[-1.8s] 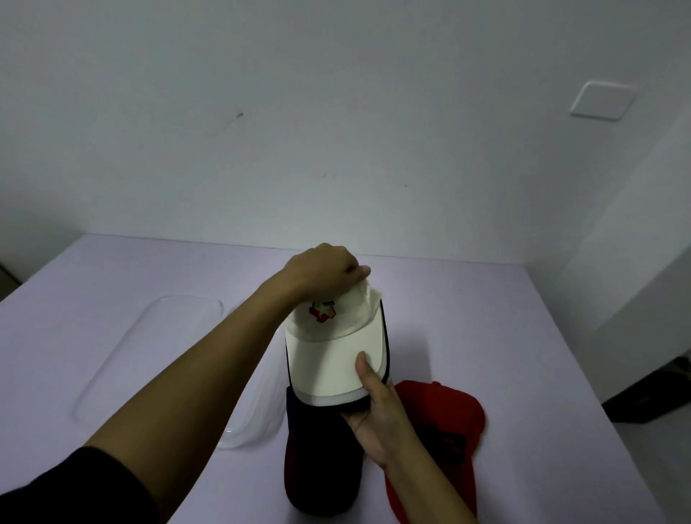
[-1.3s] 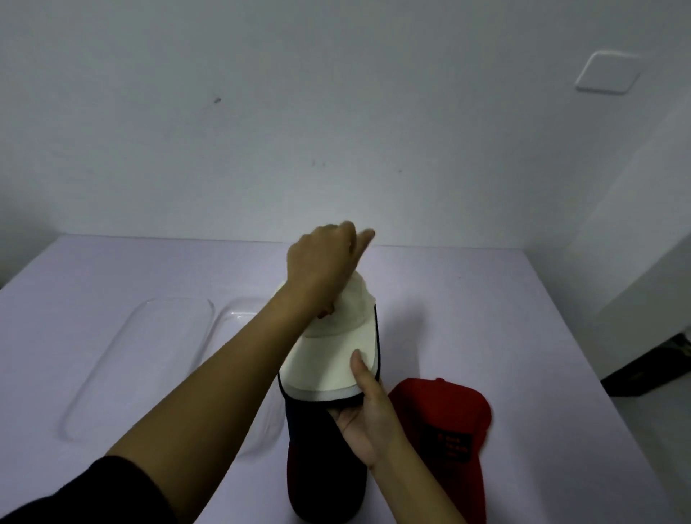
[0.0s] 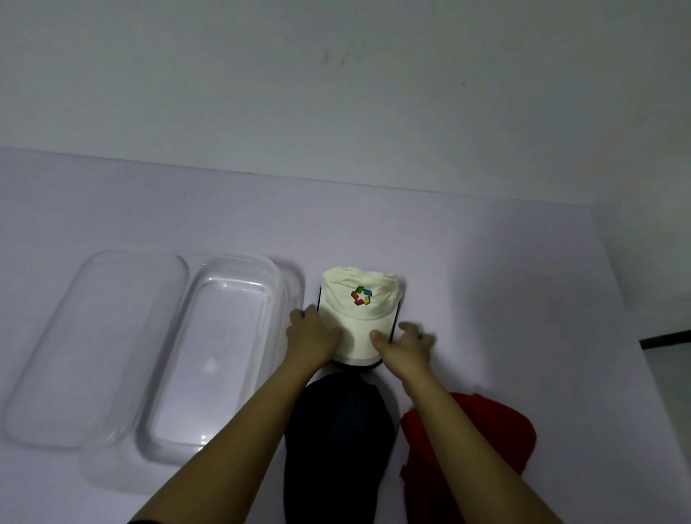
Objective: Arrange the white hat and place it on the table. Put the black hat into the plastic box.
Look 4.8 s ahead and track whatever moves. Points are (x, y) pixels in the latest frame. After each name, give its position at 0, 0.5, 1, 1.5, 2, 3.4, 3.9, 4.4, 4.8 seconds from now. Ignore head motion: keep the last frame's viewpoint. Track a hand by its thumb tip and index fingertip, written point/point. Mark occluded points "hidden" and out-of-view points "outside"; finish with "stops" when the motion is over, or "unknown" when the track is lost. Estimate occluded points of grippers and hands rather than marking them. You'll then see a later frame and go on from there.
black cap with dark red brim: (337, 448) (337, 448) (337, 448) (333, 457) (347, 491) (207, 391) (203, 392) (196, 390) (196, 390)
red cap with black patch: (480, 448) (480, 448) (480, 448) (480, 448) (480, 448) (480, 448) (480, 448) (480, 448) (466, 470)
left hand: (340, 326)/(318, 310) (346, 277)/(340, 275) (324, 362)/(315, 323) (334, 441)/(324, 417) outside/(358, 483) (200, 365)/(205, 307) (194, 353)/(201, 312) (261, 378)/(271, 339) (422, 449)/(397, 406)
right hand: (373, 332)/(399, 324) (372, 287)/(383, 279) (357, 415)/(373, 357) (346, 469)/(359, 387) (363, 517)/(349, 471) (230, 442)/(268, 392) (232, 438)/(268, 390) (326, 426)/(346, 392) (497, 442)/(535, 418)

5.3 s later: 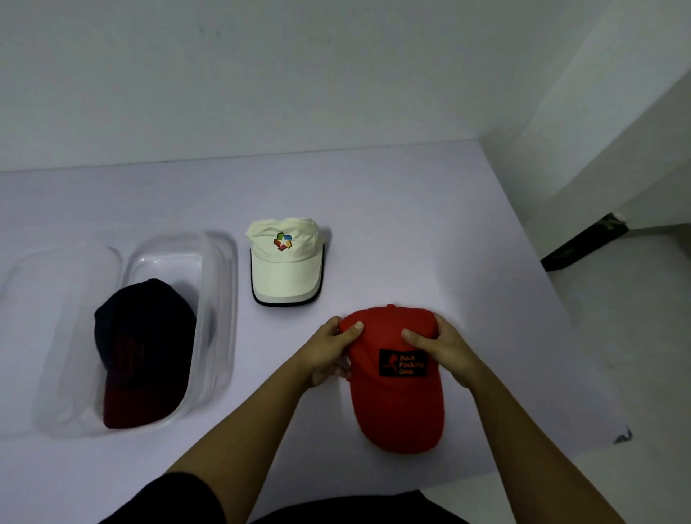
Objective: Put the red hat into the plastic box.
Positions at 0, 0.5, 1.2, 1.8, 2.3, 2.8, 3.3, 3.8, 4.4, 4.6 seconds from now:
black cap with dark red brim: (145, 352) (145, 352) (145, 352) (114, 362) (117, 357) (109, 350) (109, 350) (130, 355) (148, 359) (148, 359)
red cap with black patch: (394, 371) (332, 358) (6, 253) (36, 199) (142, 280) (157, 271) (133, 267) (125, 275) (92, 268) (97, 267)
left hand: (364, 322)/(360, 328) (309, 327)/(315, 313) outside outside/(13, 182) (103, 283)/(126, 291) (109, 271)/(107, 249) (63, 284)/(84, 287) (79, 330)/(86, 322) (64, 274)/(74, 278) (91, 275)/(99, 279)
right hand: (398, 333)/(403, 313) (333, 309)/(343, 286) (132, 331)/(167, 289) (93, 374)/(112, 315) (93, 364)/(132, 293) (137, 292)/(160, 268) (148, 289)/(154, 278) (172, 313)/(189, 316) (161, 268)/(176, 264) (163, 265)/(174, 262)

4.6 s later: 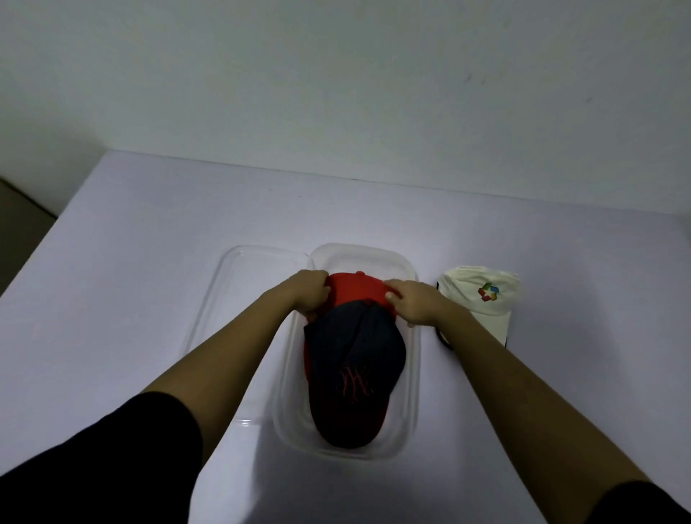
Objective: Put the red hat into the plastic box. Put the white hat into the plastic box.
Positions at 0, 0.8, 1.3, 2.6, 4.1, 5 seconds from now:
white cap with colorful logo: (478, 310) (478, 310) (494, 314) (356, 221) (365, 282) (359, 276)
black cap with dark red brim: (353, 373) (353, 373) (353, 373) (352, 386) stops
red cap with black patch: (357, 291) (432, 286) (432, 286) (338, 303) (357, 303) (357, 303)
left hand: (322, 288)/(322, 291) (462, 280)/(449, 250) (497, 286)/(492, 288) (342, 199)/(332, 197) (349, 278)/(333, 276) (322, 292)/(324, 278)
right hand: (388, 294)/(384, 289) (495, 296)/(531, 287) (501, 306)/(518, 283) (344, 365)/(357, 283) (379, 281)/(391, 270) (393, 299)/(395, 294)

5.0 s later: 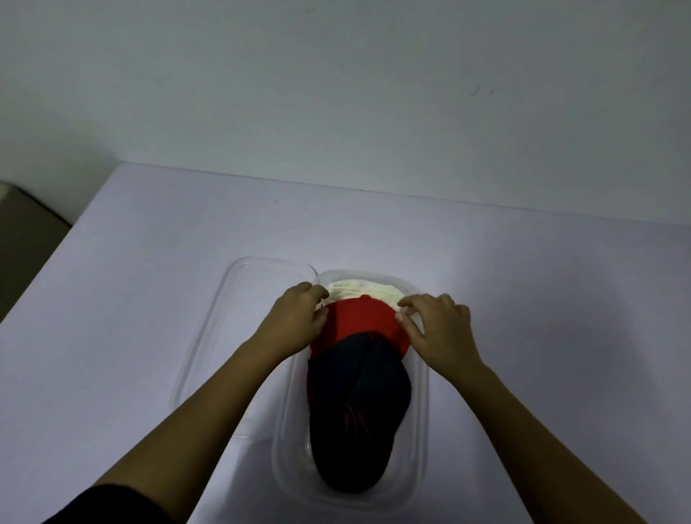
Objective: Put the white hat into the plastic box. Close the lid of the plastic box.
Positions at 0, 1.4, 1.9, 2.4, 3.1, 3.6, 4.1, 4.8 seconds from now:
white cap with colorful logo: (364, 291) (364, 291) (364, 291) (364, 291) (364, 291) (364, 291) (364, 291) (415, 188)
black cap with dark red brim: (357, 411) (357, 411) (357, 411) (357, 411) (357, 411) (357, 411) (357, 411) (408, 267)
red cap with black patch: (361, 319) (361, 319) (361, 319) (361, 319) (361, 319) (361, 319) (361, 319) (415, 205)
clear plastic box: (354, 389) (354, 389) (354, 389) (354, 389) (354, 389) (354, 389) (354, 389) (409, 258)
clear plastic lid: (244, 340) (244, 340) (250, 349) (193, 312) (354, 389) (356, 387) (357, 390) (412, 251)
left hand: (324, 308)/(327, 293) (301, 357)/(281, 318) (212, 359)/(185, 352) (164, 310)/(138, 288) (312, 361)/(291, 330) (312, 358)/(297, 326) (304, 445)/(282, 402) (375, 282)/(361, 270)
right hand: (395, 317)/(399, 311) (380, 379)/(400, 341) (402, 412)/(428, 367) (401, 391)/(428, 359) (406, 384)/(427, 357) (403, 377)/(427, 355) (388, 466)/(423, 427) (438, 302)/(448, 291)

